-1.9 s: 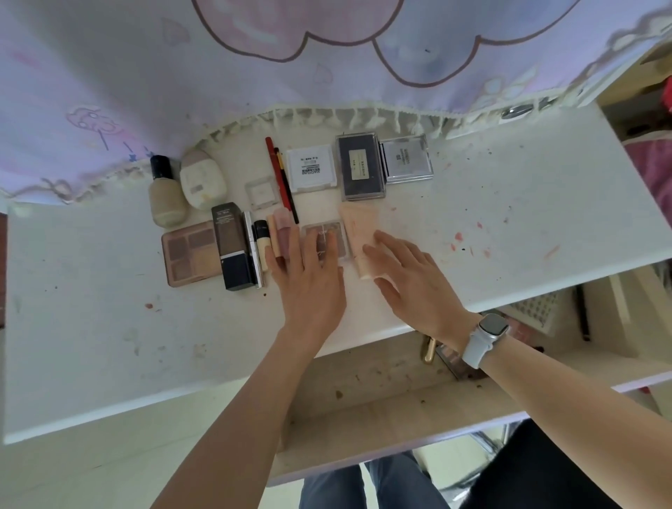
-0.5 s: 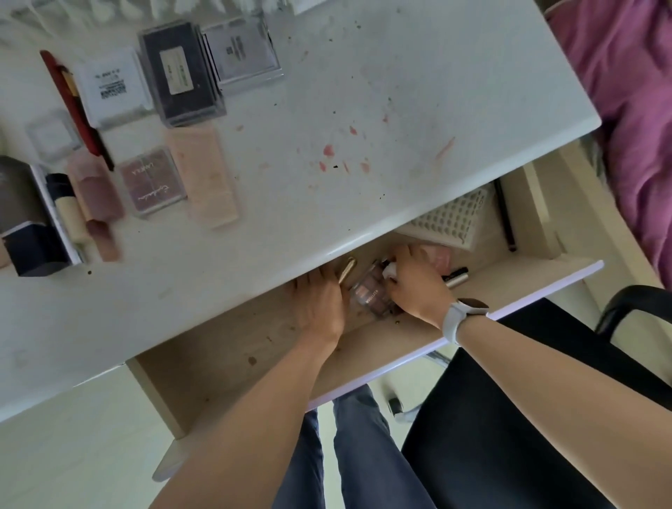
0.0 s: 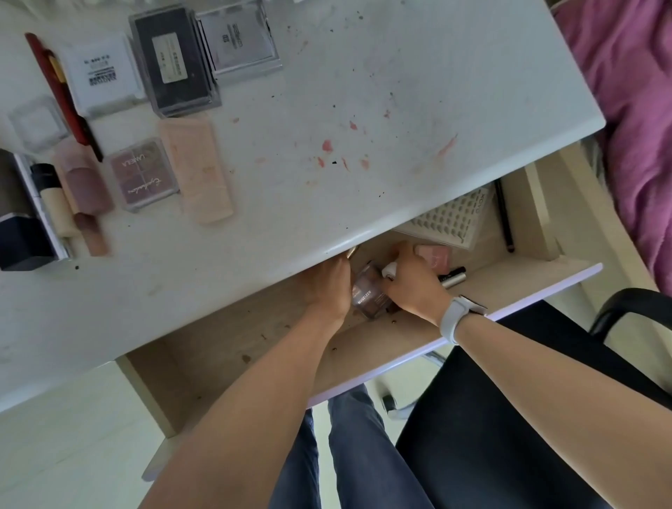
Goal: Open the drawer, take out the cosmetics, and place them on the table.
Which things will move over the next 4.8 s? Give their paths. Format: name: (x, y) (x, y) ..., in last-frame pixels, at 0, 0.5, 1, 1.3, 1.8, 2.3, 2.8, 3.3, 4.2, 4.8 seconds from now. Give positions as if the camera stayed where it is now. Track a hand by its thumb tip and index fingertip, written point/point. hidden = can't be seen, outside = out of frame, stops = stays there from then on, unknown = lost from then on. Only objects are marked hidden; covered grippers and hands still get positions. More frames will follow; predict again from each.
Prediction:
nine-pan eyeshadow palette: (369, 291) (369, 291) (376, 293) (379, 308) (301, 180) (278, 112) (279, 111) (273, 116) stops
gold mascara tube: (348, 255) (346, 290) (365, 283) (378, 300) (244, 175) (253, 112) (289, 133) (339, 46) (323, 91) (309, 89)
small round white jar: (391, 271) (410, 267) (421, 268) (426, 266) (386, 171) (334, 99) (314, 36) (311, 19) stops
small white tube with black ends: hidden hidden hidden hidden (417, 217) (370, 96) (351, 24) (400, 43) (354, 45) (344, 85)
left hand: (336, 266)/(336, 273) (323, 308)/(326, 304) (376, 302)/(360, 269) (382, 299)/(375, 292) (269, 163)/(268, 189) (257, 122)/(249, 111) (284, 136)/(274, 85) (342, 66)/(305, 29) (354, 155)/(334, 113) (330, 146)/(311, 102)
right hand: (380, 275)/(394, 255) (399, 271)/(405, 249) (405, 267)/(414, 249) (409, 263)/(418, 249) (370, 148)/(371, 159) (336, 92)/(342, 91) (335, 31)/(337, 11) (390, 37)/(389, 3) (331, 33)/(336, 12) (336, 71)/(341, 55)

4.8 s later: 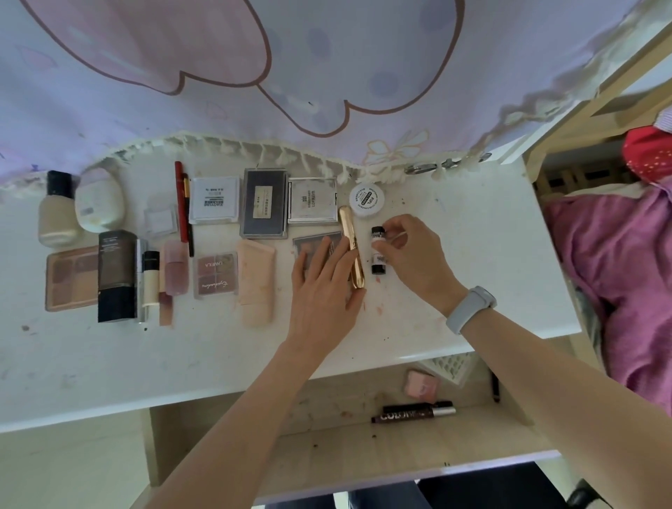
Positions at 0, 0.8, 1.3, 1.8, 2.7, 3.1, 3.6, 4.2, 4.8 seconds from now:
pink square blush compact: (421, 384) (421, 384) (421, 384) (412, 389) (412, 400) (414, 403) (165, 334) (16, 329) (18, 343)
brown lip gloss and black liner pens: (414, 412) (414, 412) (413, 413) (410, 417) (392, 419) (376, 428) (37, 366) outside outside
left hand: (356, 288)/(351, 255) (381, 347)/(384, 325) (386, 409)/(388, 392) (404, 416)/(396, 408) (368, 424)/(370, 423) (337, 425)/(336, 428) (65, 395)/(69, 394) outside/(5, 345) (23, 387)/(8, 315)
right hand: (375, 239)/(382, 226) (421, 271)/(406, 255) (448, 406)/(441, 389) (429, 394)/(435, 379) (422, 399)/(417, 387) (412, 406)/(403, 398) (175, 336)/(170, 335) (30, 327)/(48, 310) (47, 373)/(43, 340)

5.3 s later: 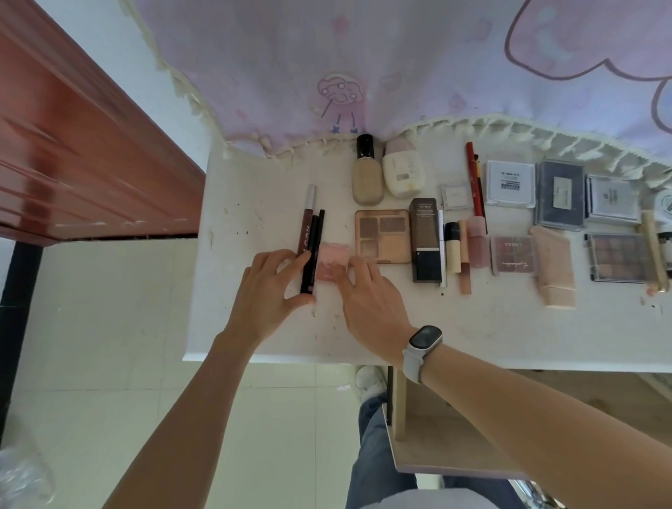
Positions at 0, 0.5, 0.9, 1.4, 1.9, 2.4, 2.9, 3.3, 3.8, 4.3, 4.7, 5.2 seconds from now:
pink square blush compact: (333, 261) (337, 246) stops
brown lip gloss and black liner pens: (311, 241) (309, 228) (305, 223) stops
clear false eyelash tray: outside outside outside outside (641, 379) (627, 392) outside outside outside outside stops
navy lipstick tube: (467, 343) (467, 343) (467, 343) (467, 343) (467, 343) (467, 343) (467, 343) hidden hidden hidden hidden (478, 335)
bunch of yellow makeup brushes: (618, 375) (618, 375) (618, 375) (618, 375) (618, 375) (618, 375) (618, 375) (618, 375) (618, 375) (618, 375) (602, 363) (585, 350)
left hand: (312, 300)/(304, 254) (323, 284)/(306, 234) (517, 394)/(523, 369) (626, 420)/(642, 389) (615, 418)/(633, 396) (628, 412)/(644, 360) outside outside outside outside outside (515, 390)/(532, 362)
right hand: (351, 292)/(338, 262) (369, 282)/(353, 259) (562, 400)/(543, 382) outside outside outside outside outside outside outside outside (568, 387)/(572, 350)

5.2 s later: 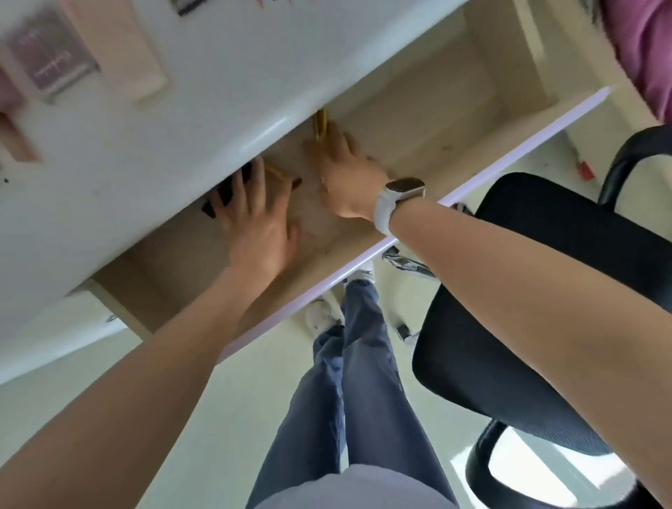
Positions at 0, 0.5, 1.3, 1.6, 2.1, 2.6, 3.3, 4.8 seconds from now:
yellow-handled makeup brush: (277, 173) (292, 188) (304, 195) (262, 207) (43, 262) outside outside outside
navy lipstick tube: (226, 192) (260, 210) (275, 208) (239, 224) (121, 272) outside outside outside
bunch of yellow makeup brushes: (320, 126) (343, 141) (370, 161) (369, 177) (211, 53) outside outside outside
left hand: (287, 224)/(285, 182) (298, 235)/(279, 214) (276, 226)/(287, 213) (269, 223)/(271, 245) (38, 204)/(73, 186) outside outside outside
right hand: (334, 181)/(318, 137) (342, 160)/(346, 141) (354, 165)/(348, 171) (352, 186)/(347, 188) (212, 89)/(196, 75) outside outside (57, 260)/(41, 252)

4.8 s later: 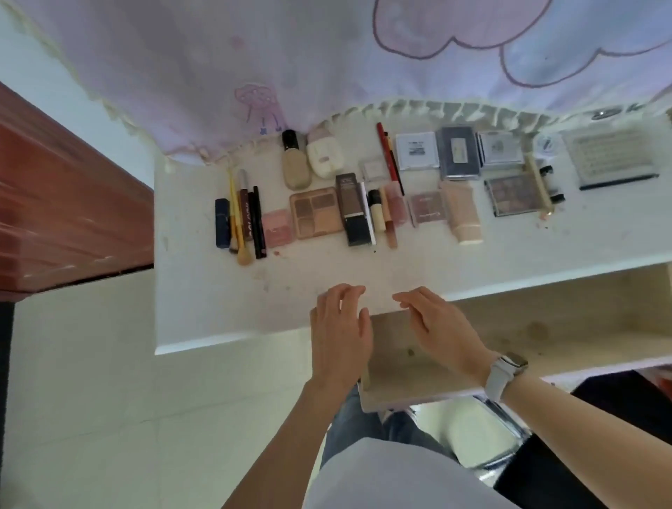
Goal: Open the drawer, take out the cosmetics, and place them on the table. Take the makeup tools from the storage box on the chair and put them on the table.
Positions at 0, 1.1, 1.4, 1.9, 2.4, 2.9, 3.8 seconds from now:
wooden drawer with lilac front: (525, 341) (537, 334) (540, 316) (537, 298) (577, 319) hidden hidden
left hand: (363, 309)/(362, 290) (464, 384)/(466, 374) (456, 349)/(451, 288) (442, 317)/(443, 291) (386, 357)/(372, 333) outside unknown
right hand: (408, 307)/(393, 298) (594, 349)/(595, 303) (578, 315)/(603, 257) (576, 285)/(578, 245) (465, 321)/(448, 309) outside unknown

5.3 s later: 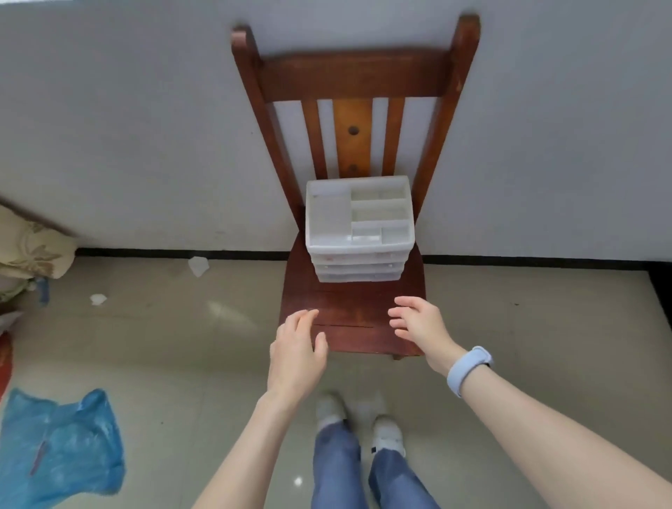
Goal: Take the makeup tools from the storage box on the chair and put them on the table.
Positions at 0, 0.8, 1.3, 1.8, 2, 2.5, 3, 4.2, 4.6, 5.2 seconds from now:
clear plastic organizer drawer: (360, 257) (366, 268) (365, 287) (361, 282) (362, 285) (363, 284) stops
black eyebrow pencil and small glue tube: hidden (368, 289) (368, 289) (368, 289) (362, 290) (361, 305) (390, 297) (427, 301) (430, 289) (327, 276)
rounded pink case: hidden hidden (348, 267) (348, 267) (348, 267) (348, 267) (348, 267) (364, 279) (322, 289) (307, 330)
left hand: (317, 331)/(314, 308) (327, 258)/(331, 246) (317, 282)/(324, 259) (318, 290)/(311, 266) (315, 292)/(316, 275) (313, 290)/(316, 278) (317, 288)/(313, 273) (371, 280)/(357, 267) (314, 278)/(320, 274) (304, 303)/(314, 301)
right hand: (401, 312)/(394, 301) (363, 285)/(359, 275) (369, 304)/(364, 305) (370, 303)/(365, 318) (364, 286)/(364, 281) (354, 301)/(361, 298) (387, 302)/(385, 293) (413, 295)/(415, 292) (425, 291)/(424, 282) (321, 271)/(328, 276)

